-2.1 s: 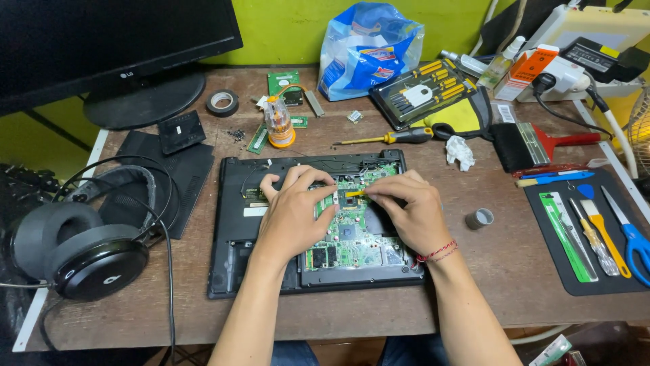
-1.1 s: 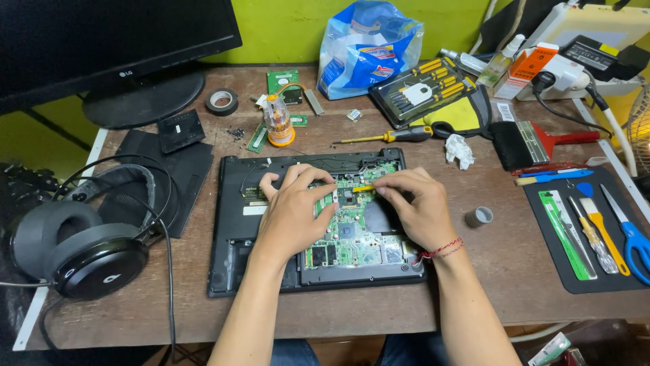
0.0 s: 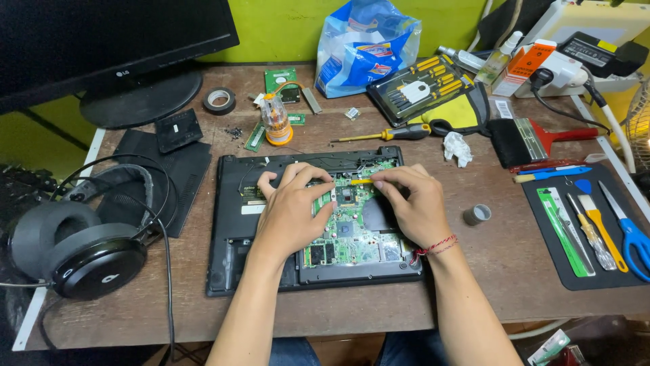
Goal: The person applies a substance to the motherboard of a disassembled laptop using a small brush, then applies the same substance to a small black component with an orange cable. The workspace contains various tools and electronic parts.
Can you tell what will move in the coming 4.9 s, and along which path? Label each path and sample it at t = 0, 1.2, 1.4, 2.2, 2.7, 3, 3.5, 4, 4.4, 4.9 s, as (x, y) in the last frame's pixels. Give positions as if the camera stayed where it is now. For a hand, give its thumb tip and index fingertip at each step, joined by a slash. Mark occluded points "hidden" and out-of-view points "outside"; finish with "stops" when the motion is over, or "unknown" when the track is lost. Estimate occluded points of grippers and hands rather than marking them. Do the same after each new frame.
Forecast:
right hand: (377, 181)/(372, 179) (377, 186)/(371, 182) (376, 187)/(369, 184) (377, 189)/(371, 186) (381, 187)/(374, 183) (375, 187)/(368, 185) (380, 185)/(374, 182) (378, 188)/(372, 185) (388, 178)/(382, 171) (377, 188)/(371, 183)

